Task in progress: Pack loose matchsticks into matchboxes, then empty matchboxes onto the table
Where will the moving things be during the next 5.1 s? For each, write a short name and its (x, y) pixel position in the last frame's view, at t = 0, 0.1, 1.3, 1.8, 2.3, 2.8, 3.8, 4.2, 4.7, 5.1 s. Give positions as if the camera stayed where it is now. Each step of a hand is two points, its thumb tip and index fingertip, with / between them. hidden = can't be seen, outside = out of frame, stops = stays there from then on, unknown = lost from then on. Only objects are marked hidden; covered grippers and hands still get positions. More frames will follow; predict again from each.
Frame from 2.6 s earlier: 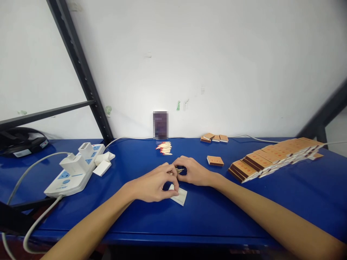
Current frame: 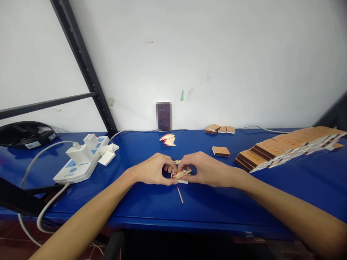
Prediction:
white matchbox tray: (182, 180) (182, 180) (181, 178) (181, 177) (182, 176) (182, 175) stops
single red-tipped matchstick: (180, 194) (180, 194) (180, 194) (184, 194) (185, 193) (184, 193) (179, 163) hidden hidden hidden
left hand: (177, 185)/(176, 177) (177, 184)/(176, 177) (181, 174)/(185, 170) (177, 192)/(181, 189) (178, 190)/(179, 189) (175, 190)/(176, 192) (176, 170)/(177, 168) (178, 173)/(176, 166) (181, 180)/(178, 171) (180, 180)/(175, 172)
right hand: (181, 180)/(178, 177) (181, 179)/(179, 176) (192, 172)/(191, 174) (187, 170)/(184, 168) (190, 180)/(187, 174) (187, 177)/(183, 171) (184, 162)/(183, 164) (185, 161)/(186, 165) (188, 178)/(188, 175) (186, 179)/(187, 176)

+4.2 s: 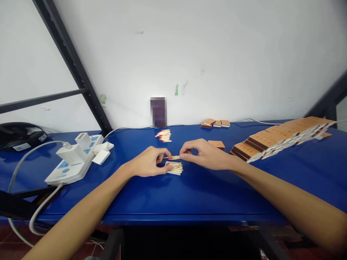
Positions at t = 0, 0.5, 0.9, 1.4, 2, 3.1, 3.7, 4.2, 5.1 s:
left hand: (173, 169)/(171, 162) (176, 176)/(174, 166) (175, 176)/(171, 168) (176, 178)/(169, 169) (175, 174)/(178, 165) (176, 169)/(179, 168) (175, 166)/(175, 167) (166, 150)/(168, 155) (168, 156)/(169, 156)
right hand: (180, 157)/(181, 161) (183, 173)/(183, 171) (181, 175)/(182, 172) (179, 172)/(180, 171) (184, 167)/(182, 165) (179, 167)/(181, 167) (179, 168)/(181, 166) (180, 178)/(179, 167) (181, 176)/(180, 167)

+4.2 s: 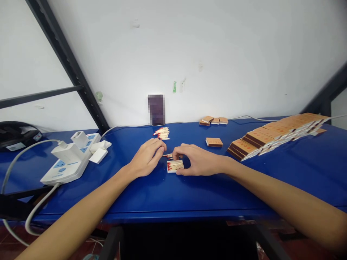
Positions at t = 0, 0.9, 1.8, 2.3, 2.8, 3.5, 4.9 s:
a few red-tipped matchsticks: (169, 155) (169, 155) (170, 157) (171, 156) (173, 153) (175, 162) hidden
left hand: (164, 148)/(166, 153) (166, 154)/(167, 154) (170, 156)/(169, 158) (169, 155)/(168, 157) (172, 154)/(173, 157) (177, 162)/(176, 164) (172, 170)/(175, 159)
right hand: (178, 176)/(177, 165) (179, 173)/(178, 165) (175, 156)/(177, 157) (176, 155)/(178, 157) (180, 154)/(182, 156) (174, 165)/(179, 164) (178, 158)/(179, 160)

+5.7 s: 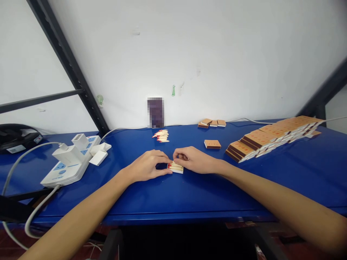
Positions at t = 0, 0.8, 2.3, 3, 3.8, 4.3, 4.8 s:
white matchbox tray: (176, 168) (173, 162) (170, 157) (166, 159) hidden hidden hidden
bunch of red-tipped matchsticks: (176, 166) (173, 161) (170, 156) hidden hidden hidden hidden
brown matchbox sleeve: (213, 144) (208, 144) (183, 155) (174, 158) (215, 135) (259, 142) (238, 142)
left hand: (172, 172)/(174, 165) (171, 167)/(173, 159) (168, 163)/(173, 152) (173, 167)/(172, 147) (170, 160)/(167, 148) (304, 248)/(279, 204) unknown
right hand: (175, 160)/(177, 164) (209, 146)/(206, 143) (181, 161)/(176, 150) (174, 165)/(169, 156) (216, 143)/(210, 136) (259, 148)/(258, 143) (238, 147)/(240, 148)

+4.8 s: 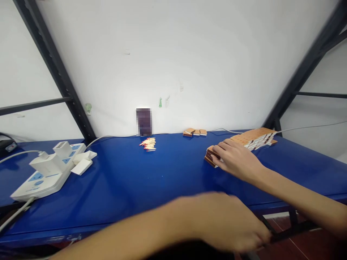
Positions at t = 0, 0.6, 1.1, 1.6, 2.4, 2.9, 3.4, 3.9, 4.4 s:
white matchbox tray: (82, 167) (82, 167) (87, 163) (98, 159) (154, 188) stops
brown matchbox sleeve: (189, 131) (188, 130) (184, 141) (180, 151) stops
right hand: (213, 154)/(215, 155) (193, 133)/(184, 130) (189, 144)/(183, 141) (184, 155)/(180, 150) (154, 149)/(155, 150) (154, 152)/(154, 153) (153, 149)/(153, 151) (154, 151)/(153, 154) (154, 152)/(152, 154)

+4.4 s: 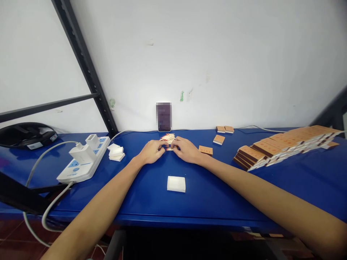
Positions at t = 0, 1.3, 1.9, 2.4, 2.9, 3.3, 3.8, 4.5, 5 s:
left hand: (163, 149)/(169, 147) (160, 148)/(166, 146) (160, 147)/(166, 146) (160, 147)/(165, 146) (163, 149)/(163, 151) (164, 148)/(163, 150) (161, 145)/(165, 145) (160, 147)/(169, 146) (159, 146)/(168, 143)

